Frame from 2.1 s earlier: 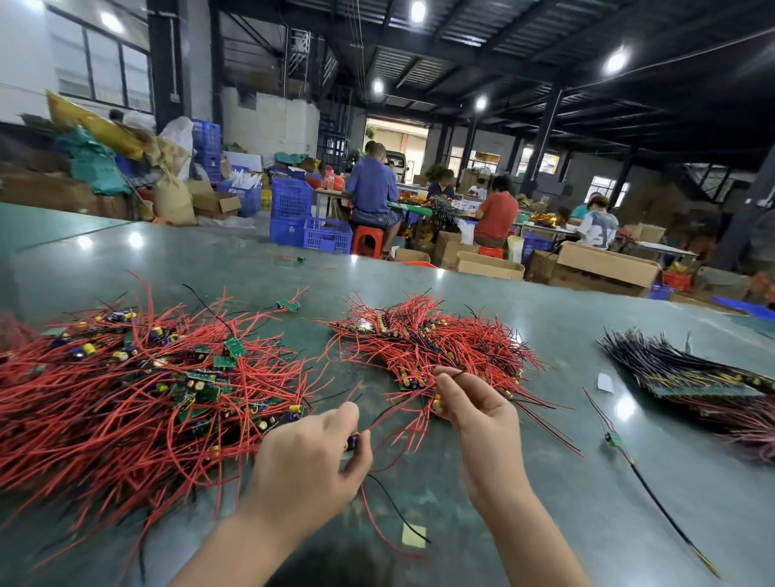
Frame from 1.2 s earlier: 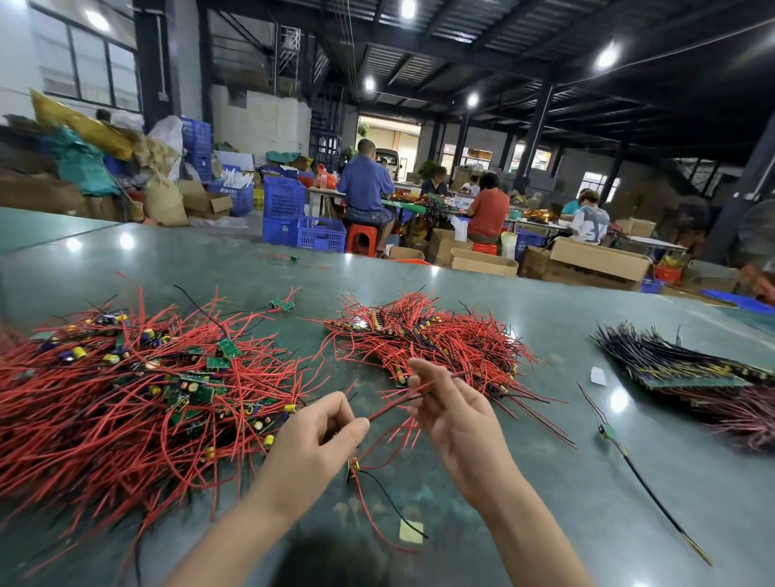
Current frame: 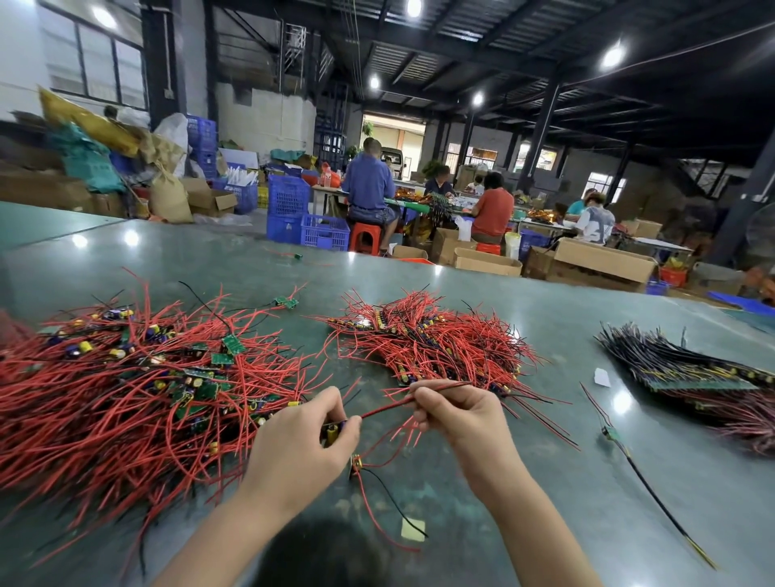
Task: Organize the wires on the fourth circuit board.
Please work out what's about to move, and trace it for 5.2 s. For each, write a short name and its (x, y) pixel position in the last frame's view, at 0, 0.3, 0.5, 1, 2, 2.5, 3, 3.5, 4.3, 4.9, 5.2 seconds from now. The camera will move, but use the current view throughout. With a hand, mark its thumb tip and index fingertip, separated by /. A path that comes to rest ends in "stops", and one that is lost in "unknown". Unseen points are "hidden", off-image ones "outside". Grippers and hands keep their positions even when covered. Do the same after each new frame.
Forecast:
small circuit board with red and black wires: (331, 432) (330, 436) (324, 434) (317, 425) (286, 399) stops
small circuit board with red and black wires: (356, 465) (356, 465) (356, 465) (356, 465) (356, 465) (353, 412) (366, 418) (379, 428) (377, 430) (361, 423) (347, 431)
left hand: (359, 415)/(333, 435) (358, 418)/(334, 436) (351, 415)/(328, 432) (352, 420)/(332, 436) (359, 436)/(355, 404) (359, 424)/(349, 405) (365, 426)/(356, 416) (369, 436)/(380, 426) (375, 420)/(396, 437) (381, 411)/(366, 445) (368, 428)/(348, 448)
right hand: (413, 394)/(405, 391) (426, 389)/(409, 388) (434, 379)/(413, 383) (452, 372)/(430, 371) (452, 389)/(434, 376) (437, 388)/(432, 373) (368, 421)/(368, 413) (401, 394)/(402, 395) (396, 409)/(389, 397) (393, 403)/(385, 401) (397, 407)/(396, 410)

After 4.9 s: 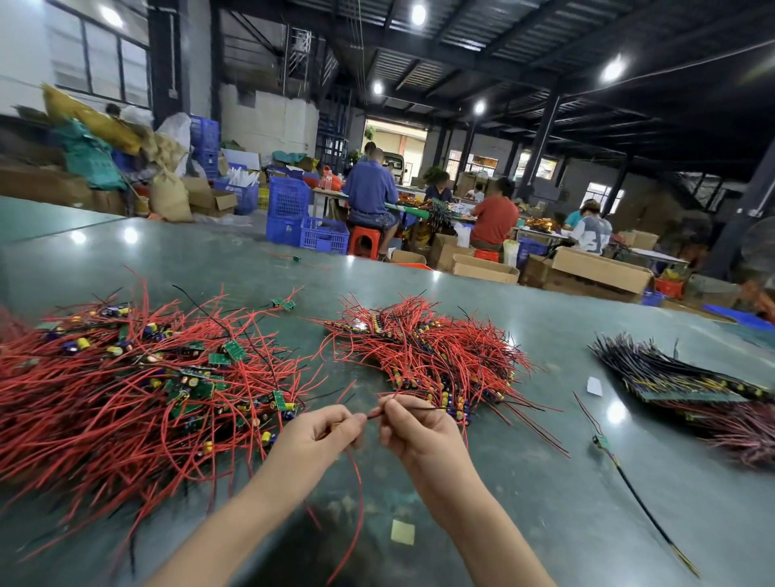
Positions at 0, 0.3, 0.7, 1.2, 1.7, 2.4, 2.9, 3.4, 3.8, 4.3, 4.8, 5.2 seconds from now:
small circuit board with red and black wires: (354, 426) (339, 433) (337, 426) (313, 421) (307, 415) (316, 421) (325, 420) (324, 428) (335, 433) (334, 384) (373, 435) (375, 428)
left hand: (374, 414)/(358, 448) (360, 431)/(340, 451) (366, 407)/(358, 450) (343, 402)/(332, 436) (335, 396)/(330, 431) (335, 403)/(327, 427) (341, 404)/(341, 428) (349, 416)/(339, 453) (349, 414)/(352, 444) (328, 391)/(346, 382) (390, 451)/(377, 429) (356, 434)/(374, 420)
right hand: (385, 407)/(378, 405) (389, 411)/(388, 414) (395, 401)/(397, 400) (413, 391)/(412, 388) (429, 385)/(426, 383) (435, 385)/(431, 379) (440, 384)/(436, 377) (443, 393)/(435, 391) (445, 386)/(441, 379) (404, 408)/(395, 396) (367, 419)/(358, 411) (383, 425)/(381, 423)

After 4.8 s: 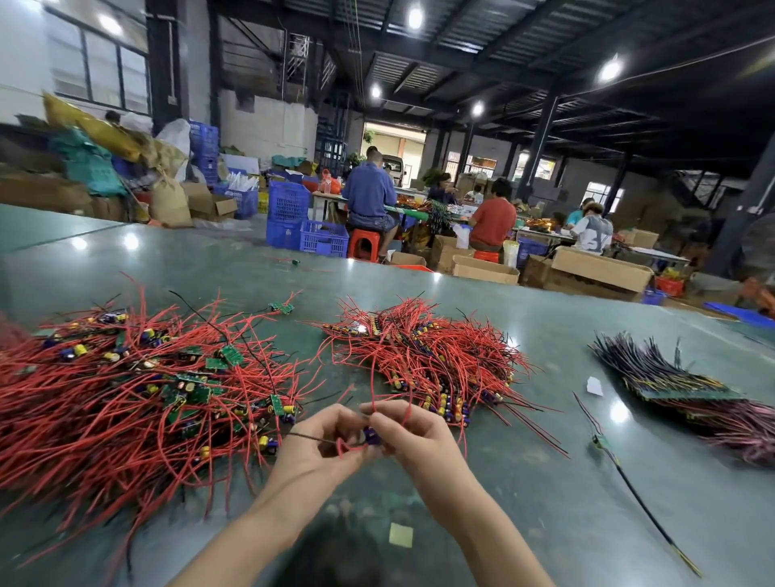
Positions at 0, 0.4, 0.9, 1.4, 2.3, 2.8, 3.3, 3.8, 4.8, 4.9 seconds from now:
small circuit board with red and black wires: (368, 437) (370, 430) (360, 444) (370, 440) (356, 457) (358, 460) (362, 467) (359, 462) (353, 450) (360, 453)
left hand: (386, 454)/(373, 432) (352, 436)/(370, 422) (374, 462)/(383, 461) (377, 460)/(380, 455) (374, 421)/(374, 473) (375, 431)/(362, 480) (376, 441)/(364, 490) (381, 449)/(367, 499) (371, 423)/(368, 456) (374, 428)/(372, 461)
right hand: (363, 421)/(353, 413) (379, 427)/(377, 425) (364, 439)/(359, 437) (380, 418)/(380, 418) (383, 411)/(389, 420) (402, 402)/(404, 404) (431, 388)/(429, 387) (439, 387)/(434, 383) (380, 406)/(376, 413) (405, 392)/(400, 400)

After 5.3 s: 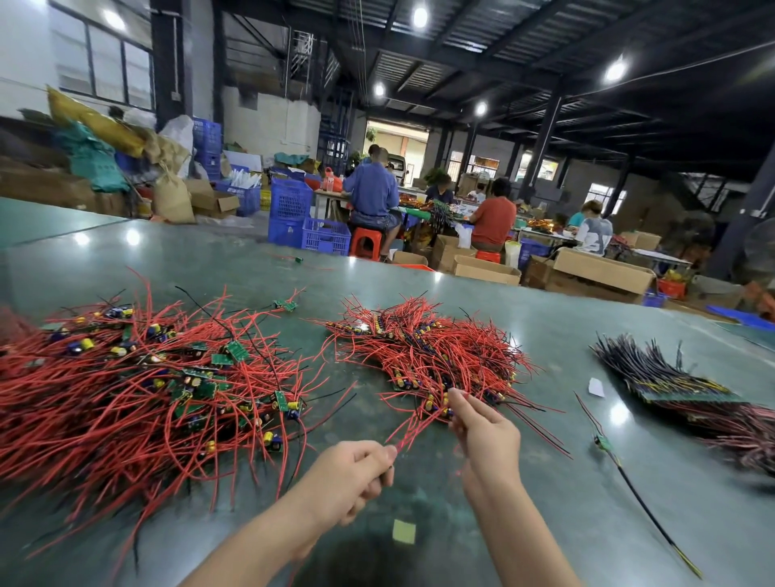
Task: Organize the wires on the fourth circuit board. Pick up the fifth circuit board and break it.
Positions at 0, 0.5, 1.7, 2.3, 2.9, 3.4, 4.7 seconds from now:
small circuit board with red and black wires: (283, 402) (283, 402) (255, 369) (254, 377) (252, 390) stops
small circuit board with red and black wires: (387, 449) (413, 449) hidden hidden hidden hidden hidden
large tangled heap of red-wired circuit boards: (138, 397) (138, 397) (156, 386) (147, 368) (157, 379) stops
green panel of joined circuit boards with wires: (438, 405) (438, 405) (438, 405) (438, 405) (453, 408) (365, 448) (362, 421)
left hand: (393, 444)/(386, 480) (394, 461)/(396, 496) (317, 419)/(314, 389) (233, 402)/(259, 362) (402, 395)/(405, 414) (305, 367)/(303, 369) (353, 391)/(363, 414)
right hand: (443, 392)/(445, 394) (485, 381)/(491, 378) (462, 398)/(442, 400) (475, 399)/(452, 403) (462, 429)/(447, 418) (434, 400)/(425, 434) (362, 447)/(371, 409)

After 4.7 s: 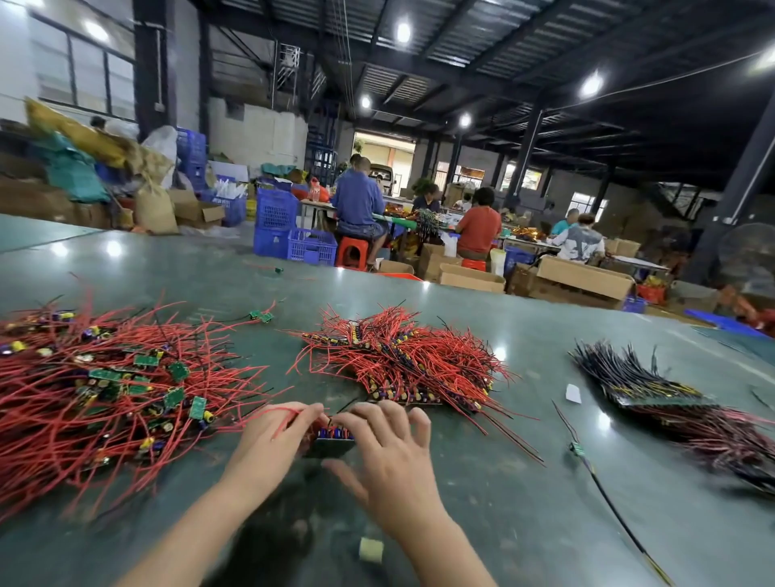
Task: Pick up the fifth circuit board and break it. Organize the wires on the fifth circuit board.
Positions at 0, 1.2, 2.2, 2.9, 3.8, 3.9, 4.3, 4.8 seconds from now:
green panel of joined circuit boards with wires: (329, 436) (339, 426) (292, 414) (306, 377) stops
small circuit board with yellow component and wires: hidden (369, 415) (415, 385) (407, 395) (359, 425) (359, 424) (351, 427) (350, 433)
short strip of circuit boards with wires: hidden (369, 434) (408, 401) (402, 408) (350, 445) (349, 442) (341, 445) (338, 447)
left hand: (320, 405)/(329, 428) (340, 440)/(332, 417) (312, 417)/(289, 414) (268, 404)/(298, 405) (367, 463)/(362, 434) (365, 457)/(364, 431) (358, 458)/(352, 441) (356, 458)/(357, 441)
right hand: (328, 463)/(338, 424) (362, 429)/(359, 415) (405, 398)/(403, 390) (415, 386)/(398, 371) (362, 428)/(353, 419) (362, 427)/(352, 419) (350, 433)/(342, 424) (353, 436)/(343, 436)

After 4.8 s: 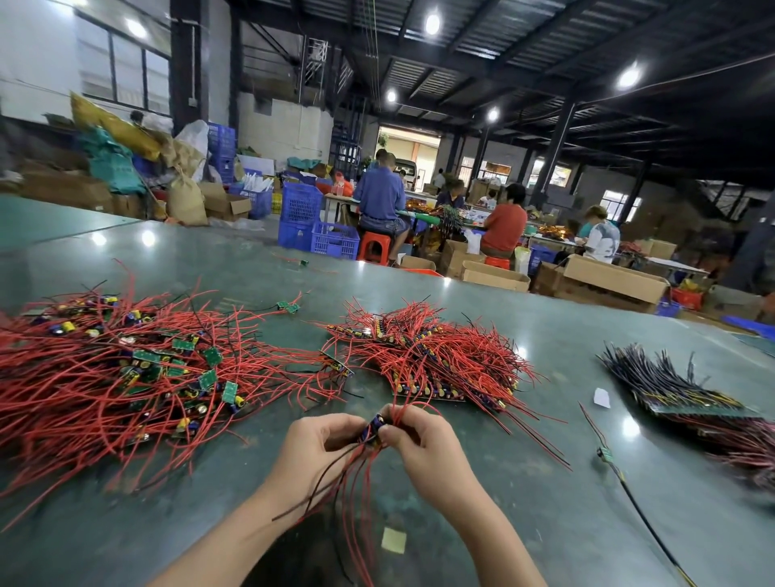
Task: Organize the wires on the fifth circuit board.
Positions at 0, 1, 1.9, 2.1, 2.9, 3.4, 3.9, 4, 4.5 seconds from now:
small circuit board with yellow component and wires: (377, 424) (467, 400) (365, 419) (373, 432) (377, 458) (363, 438) (360, 441) (357, 443) (356, 455)
short strip of circuit boards with wires: (367, 437) (358, 466) hidden hidden hidden hidden (305, 430) stops
left hand: (383, 448)/(384, 432) (360, 471)/(365, 458) (378, 432)/(396, 442) (385, 437)/(400, 453) (380, 454)/(395, 455) (383, 430)/(376, 446) (376, 433)/(375, 456) (377, 434)/(375, 457) (386, 446)/(382, 473)
right hand: (379, 427)/(370, 427) (471, 399)/(476, 396) (399, 431)/(380, 396) (370, 456)/(360, 405) (376, 432)/(378, 428) (406, 402)/(400, 405) (425, 393)/(414, 403) (431, 393)/(419, 402) (439, 398)/(429, 399)

